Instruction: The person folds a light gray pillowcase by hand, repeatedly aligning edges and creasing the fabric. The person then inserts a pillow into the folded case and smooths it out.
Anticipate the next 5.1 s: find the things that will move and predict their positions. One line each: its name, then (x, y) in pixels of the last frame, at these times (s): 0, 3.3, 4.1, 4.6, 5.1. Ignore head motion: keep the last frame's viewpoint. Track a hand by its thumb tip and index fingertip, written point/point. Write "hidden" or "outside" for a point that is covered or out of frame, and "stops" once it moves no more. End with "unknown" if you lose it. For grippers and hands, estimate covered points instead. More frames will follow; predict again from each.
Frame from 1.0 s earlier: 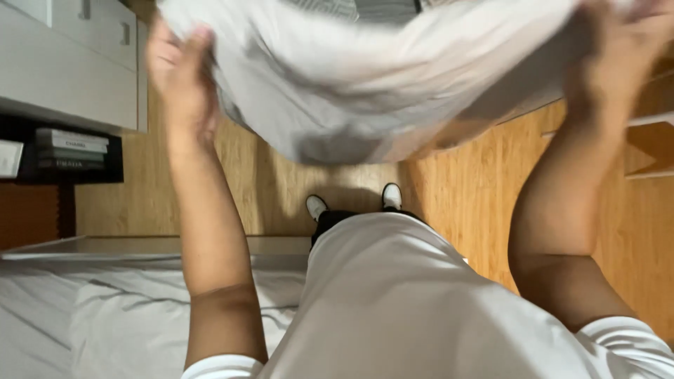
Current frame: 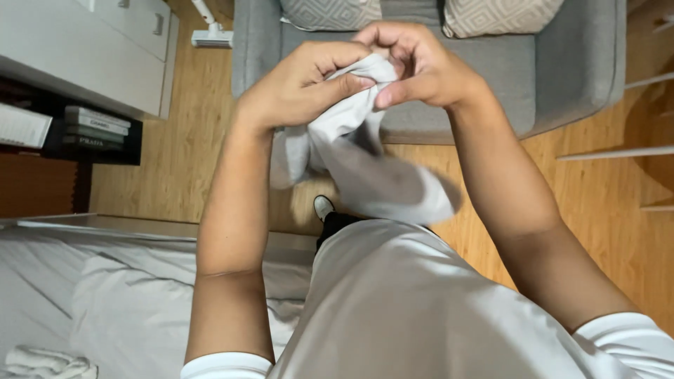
light gray pillowcase: (353, 137) (320, 78) (345, 88) (398, 115) (436, 127)
left hand: (371, 81)/(370, 91) (138, 61)/(150, 54) (172, 69)/(183, 61) (242, 79)/(249, 73) (270, 74)/(273, 80)
right hand: (376, 105)/(357, 60) outside (543, 43)/(563, 43) unknown

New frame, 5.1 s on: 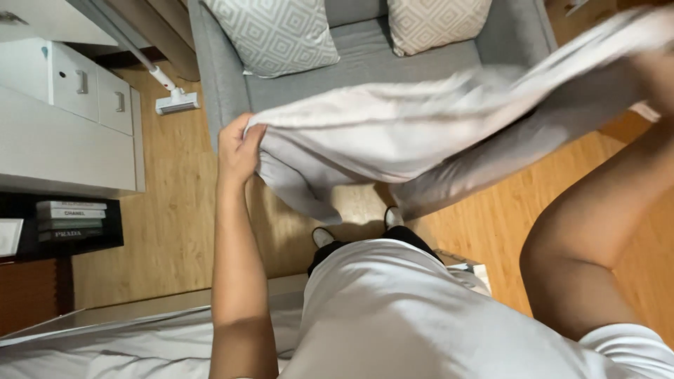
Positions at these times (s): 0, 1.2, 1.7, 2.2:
light gray pillowcase: (427, 137) (479, 141) (445, 156) (386, 178)
left hand: (261, 125)/(265, 129) (471, 115)/(471, 110) (441, 124)/(441, 120) (375, 148)/(374, 157)

